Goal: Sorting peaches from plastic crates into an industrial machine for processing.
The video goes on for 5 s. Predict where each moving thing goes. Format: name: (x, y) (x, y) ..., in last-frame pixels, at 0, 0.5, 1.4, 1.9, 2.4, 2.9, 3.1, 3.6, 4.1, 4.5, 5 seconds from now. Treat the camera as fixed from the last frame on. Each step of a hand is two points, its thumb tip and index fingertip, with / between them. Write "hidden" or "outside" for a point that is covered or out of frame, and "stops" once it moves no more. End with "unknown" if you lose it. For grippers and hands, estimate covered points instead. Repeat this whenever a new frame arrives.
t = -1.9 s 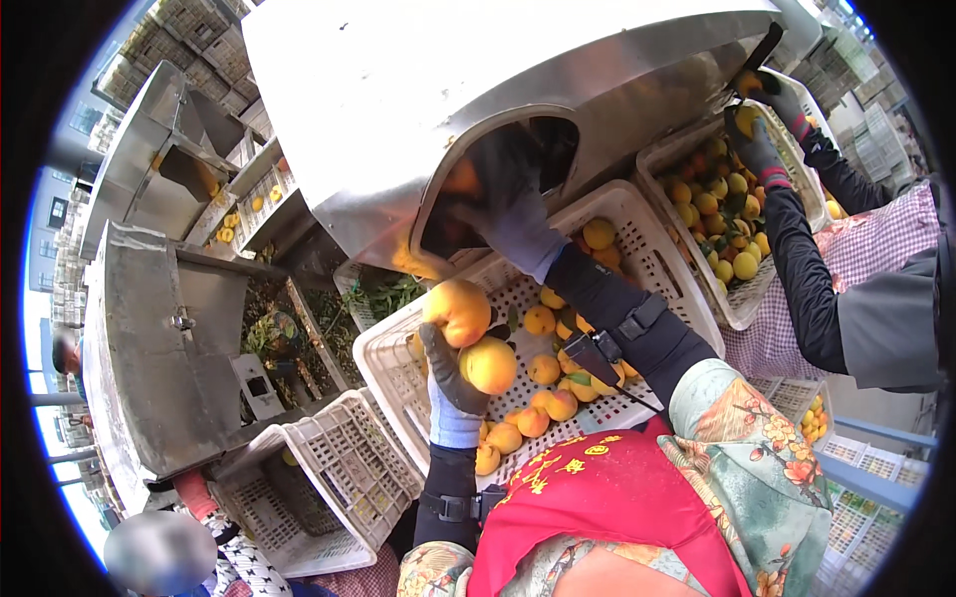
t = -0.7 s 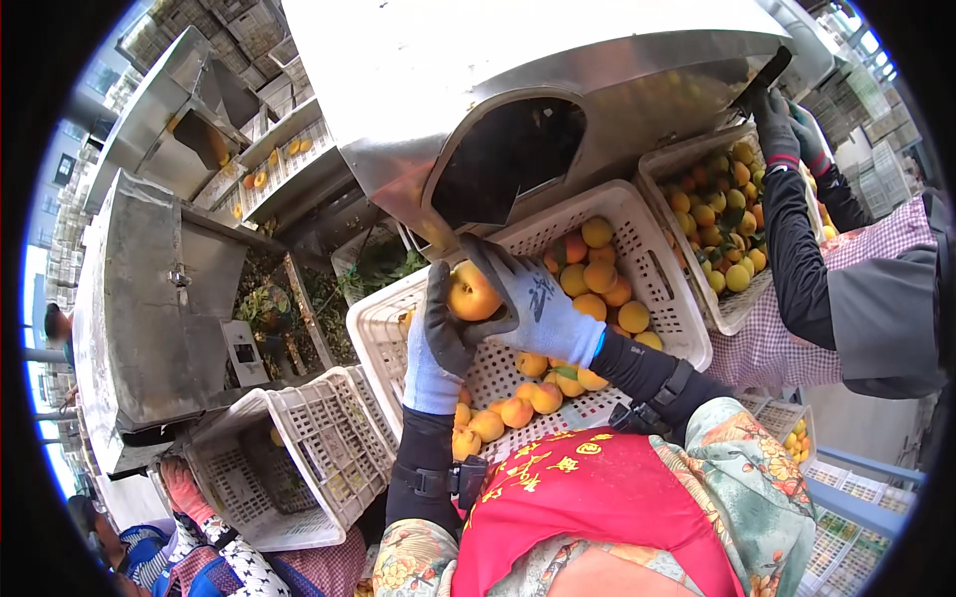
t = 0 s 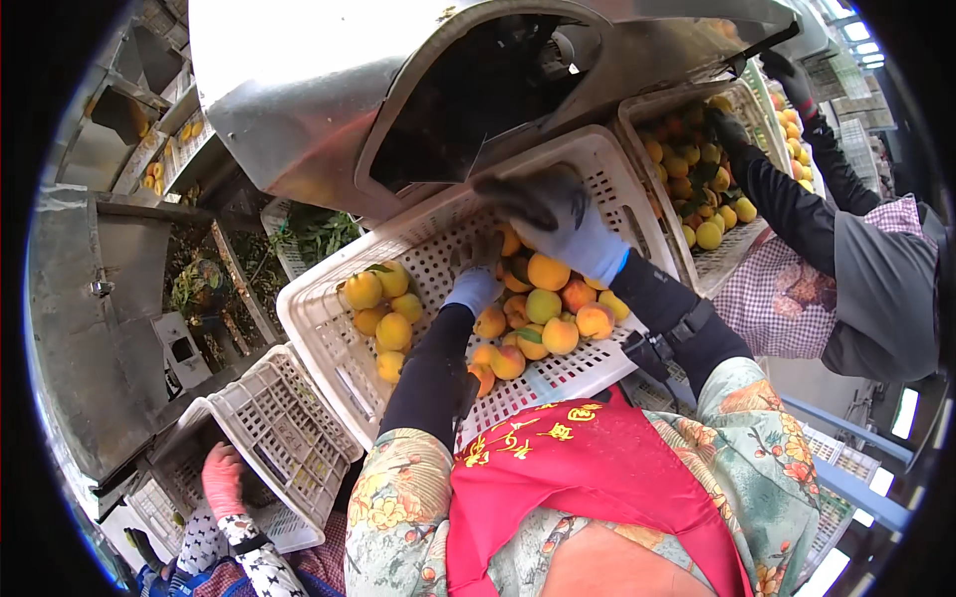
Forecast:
red-orange peach: hidden (455, 242) (498, 260) (468, 179) hidden hidden hidden hidden hidden hidden hidden
yellow peach: hidden (457, 276) (425, 263) (385, 258) (399, 265) (452, 210) (432, 151) hidden hidden hidden hidden
yellow-orange peach: hidden hidden hidden hidden (444, 252) (444, 252) (444, 252) (446, 249) (461, 260) (447, 194) hidden
yellow peach: hidden hidden hidden hidden hidden hidden (385, 283) (378, 290) (451, 318) (411, 295) (381, 256)
left hand: (502, 280)/(499, 236) (436, 260)/(466, 252) (371, 260)/(426, 220) (334, 260)/(380, 221) (351, 264)/(396, 240) (399, 244)/(401, 215) (408, 291)/(363, 273) (450, 319)/(415, 286) (436, 276)/(434, 254) (384, 264)/(385, 231) (331, 265)/(367, 227)
right hand: (507, 221)/(501, 180) (515, 280)/(509, 219) (518, 210)/(502, 180) (443, 225)/(506, 109) (398, 123)/(466, 29) (430, 263)/(467, 151) (415, 190)/(473, 105) (444, 260)/(459, 240) (458, 300)/(460, 227) (443, 241)/(474, 148) (423, 211)/(441, 114)

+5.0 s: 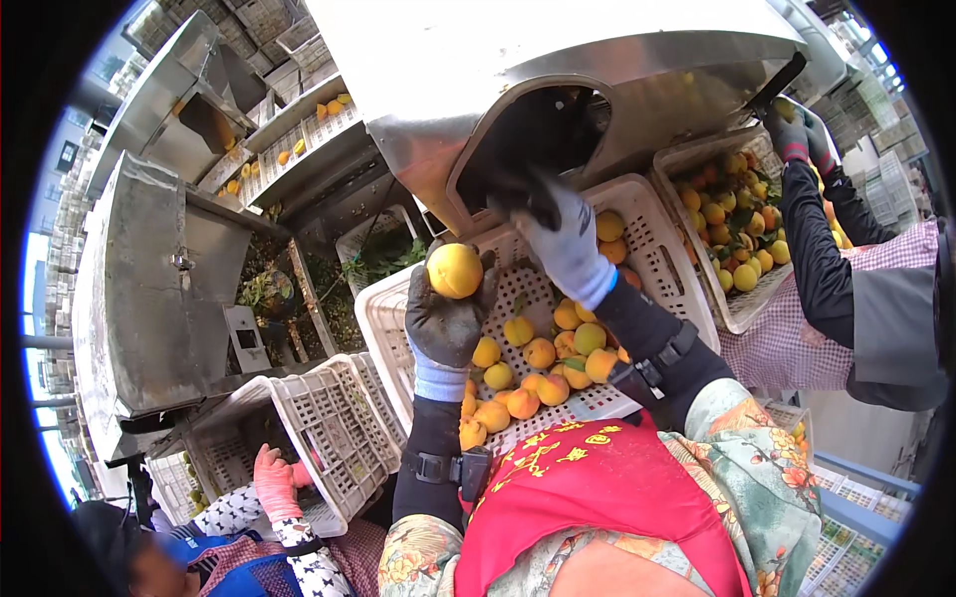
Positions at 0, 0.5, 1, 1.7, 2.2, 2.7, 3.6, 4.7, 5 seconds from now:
yellow peach: (454, 270) (507, 236) hidden hidden hidden hidden hidden hidden hidden
yellow-orange peach: (539, 352) (539, 352) (539, 352) (521, 279) (509, 192) hidden hidden hidden hidden
yellow peach: hidden hidden (463, 303) (470, 278) (468, 280) (497, 246) hidden hidden hidden
orange peach: hidden hidden hidden hidden hidden hidden hidden (521, 247) (505, 193)
left hand: (412, 271)/(445, 245) (452, 246)/(479, 243) (486, 314)/(443, 304) (438, 291)/(478, 263) (441, 285)/(465, 263) (438, 250)/(491, 232) (511, 374)/(507, 362) (488, 316)/(471, 271) (432, 300)/(451, 265)
right hand: (492, 231)/(509, 158) (493, 278)/(527, 193) (491, 243)/(497, 188) (514, 316)/(531, 238) (495, 216)/(535, 157) (485, 286)/(509, 199) (481, 330)/(484, 312) (501, 283)/(540, 201) (491, 221)/(535, 161)

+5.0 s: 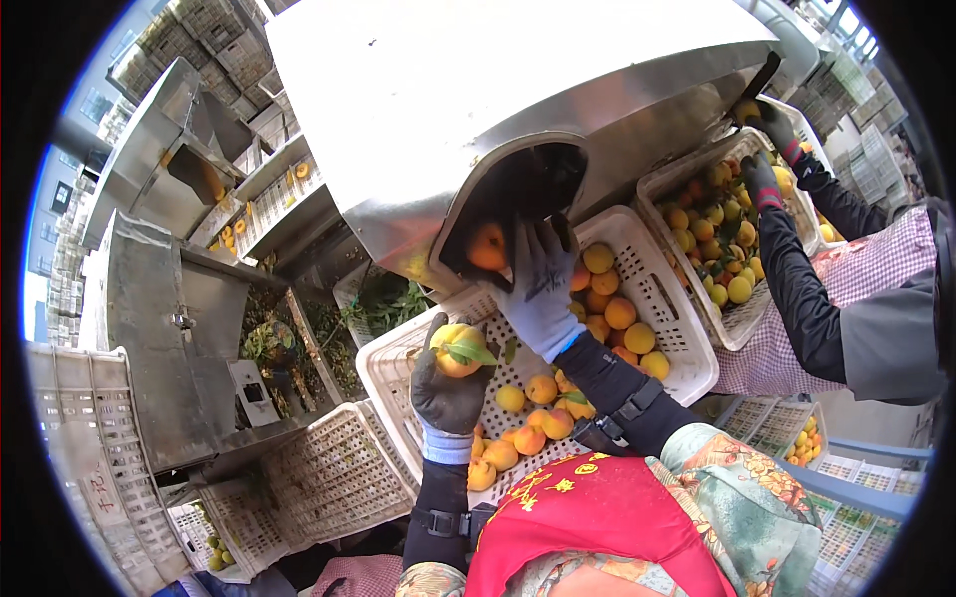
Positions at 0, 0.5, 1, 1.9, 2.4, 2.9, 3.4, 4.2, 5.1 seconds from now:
yellow peach with leaves: (457, 349) (479, 345) (494, 254) hidden hidden hidden hidden hidden hidden
yellow peach: (511, 398) (511, 398) (511, 398) (502, 363) (508, 343) (481, 215) hidden hidden hidden
red-blushed peach: hidden hidden hidden (453, 367) (455, 354) (476, 334) (485, 299) hidden hidden
left hand: (426, 357)/(443, 319) (434, 339)/(457, 311) (450, 359)/(438, 355) (430, 354)/(445, 354) (405, 357)/(448, 325) (438, 339)/(461, 317) (429, 321)/(456, 291) (556, 405)/(550, 383) (492, 373)/(478, 375)
right hand: (477, 274)/(514, 211) (480, 389)/(476, 292) (477, 287)/(521, 211) (508, 388)/(499, 347) (504, 369)/(506, 294) (482, 242)/(502, 178) (483, 333)/(497, 254) (600, 305)/(620, 269) (563, 328)/(584, 305)

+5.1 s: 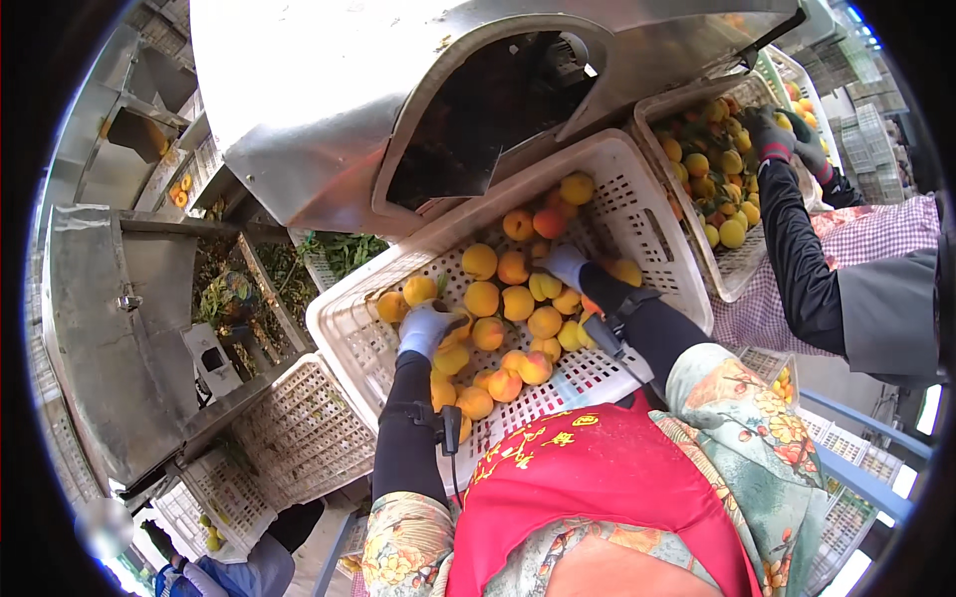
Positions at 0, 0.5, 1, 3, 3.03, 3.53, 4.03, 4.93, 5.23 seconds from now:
red-orange peach: hidden (502, 278) (477, 296) hidden hidden hidden hidden hidden hidden
yellow peach: hidden (489, 328) (460, 349) hidden hidden hidden hidden hidden hidden
orange peach: (518, 224) (518, 224) (518, 224) (521, 218) (519, 218) (490, 238) hidden hidden hidden
yellow peach with a leaf: hidden hidden hidden (453, 266) (453, 266) (428, 270) (442, 274) (450, 153) hidden
left hand: (456, 313)/(442, 316) (479, 307)/(479, 281) (462, 319)/(463, 273) (482, 312)/(471, 282) (483, 309)/(472, 283) (386, 286)/(430, 239) (436, 312)/(421, 253) (436, 281)/(398, 276) (457, 288)/(416, 274)
right hand: (532, 260)/(553, 234) (510, 314)/(492, 244) (488, 341)/(476, 251) (508, 235)/(529, 206) (507, 235)/(529, 203) (485, 274)/(490, 181) (433, 155)/(449, 75) (442, 193)/(482, 103) (501, 229)/(490, 168)

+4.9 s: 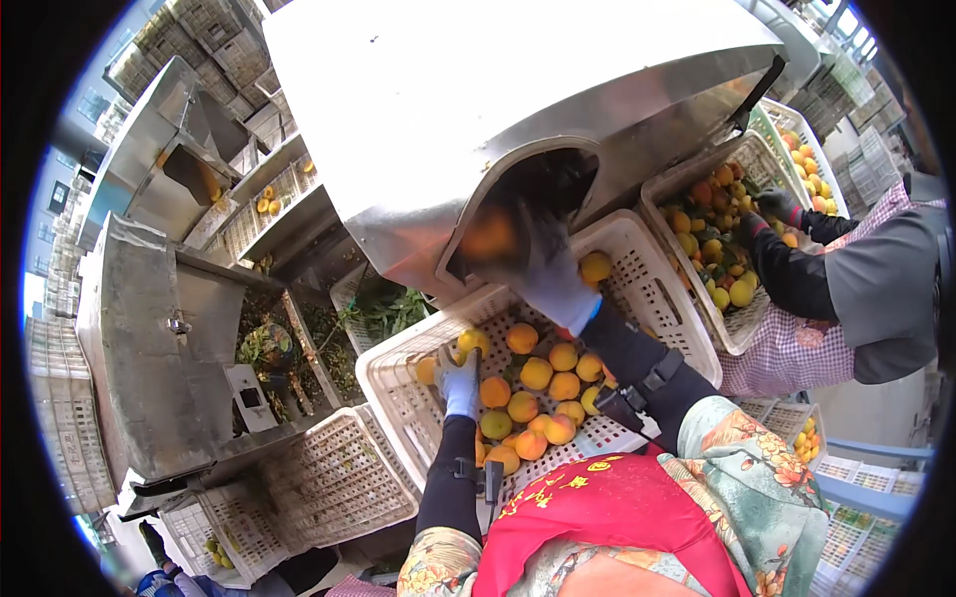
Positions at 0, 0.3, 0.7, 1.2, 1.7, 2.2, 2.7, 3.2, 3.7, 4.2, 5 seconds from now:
red-orange peach: (567, 326) (567, 326) (543, 321) (515, 312) (479, 209) hidden hidden hidden hidden hidden hidden
yellow peach: (474, 345) (474, 345) (460, 339) (570, 384) (541, 308) (560, 367) hidden hidden hidden hidden hidden
yellow-orange peach: hidden hidden hidden (505, 380) (499, 369) (499, 377) (491, 338) (484, 320) (481, 268) hidden hidden
orange peach: hidden hidden hidden hidden hidden hidden hidden hidden (518, 341) (524, 335) (497, 288)
blushed yellow peach: hidden hidden hidden hidden hidden hidden hidden hidden (496, 373) (494, 360) (455, 340)
left hand: (474, 350)/(439, 343) (492, 358)/(455, 343) (476, 352)/(464, 348) (458, 379)/(483, 321) (442, 356)/(488, 320) (423, 307)/(498, 294) (455, 334)/(490, 314) (453, 338)/(476, 309) (475, 338)/(467, 321) (504, 352)/(495, 354) (411, 342)/(446, 316)
right hand: (483, 268)/(515, 195) (531, 301)/(522, 249) (544, 336)/(545, 307) (514, 345)/(515, 263) (499, 239)/(499, 191) (490, 345)/(505, 256) (468, 229)/(505, 164) (499, 357)/(500, 281) (475, 296)/(494, 217) (521, 348)/(527, 304) (492, 317)/(513, 238)

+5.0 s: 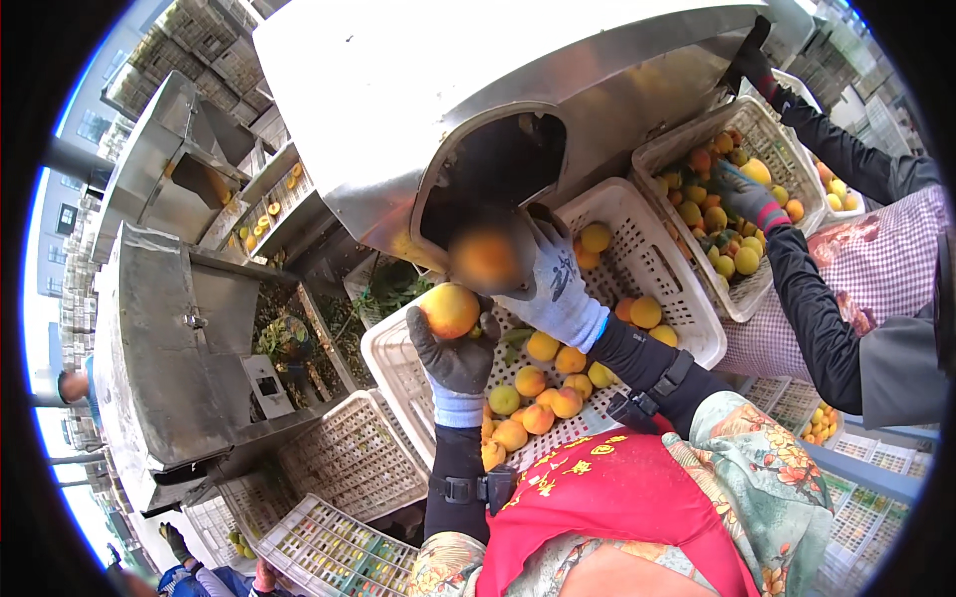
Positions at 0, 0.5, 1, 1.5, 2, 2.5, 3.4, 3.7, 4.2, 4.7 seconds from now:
blushed yellow peach: (450, 310) (445, 303) (467, 278) (475, 217) hidden hidden hidden hidden hidden hidden
yellow-orange peach: hidden hidden hidden (568, 324) (568, 331) (512, 298) hidden hidden hidden hidden
red-blushed peach: hidden hidden hidden (542, 341) (546, 338) (468, 316) (449, 304) (467, 301) (488, 245) (465, 190)
left hand: (409, 316)/(444, 289) (418, 317)/(445, 282) (441, 300)/(486, 268) (484, 285)/(496, 267) (555, 352)/(535, 326) (437, 332)/(480, 293) (416, 307)/(466, 291) (426, 292)/(477, 271) (496, 309)/(521, 326) (556, 389)/(548, 361)
right hand: (486, 287)/(500, 208) (474, 330)/(462, 247) (479, 314)/(477, 233) (480, 244)/(491, 169) (571, 339)/(561, 306) (525, 328)/(520, 263) (475, 243)/(492, 174) (475, 333)/(478, 250) (476, 274)/(517, 202) (465, 230)/(494, 153)

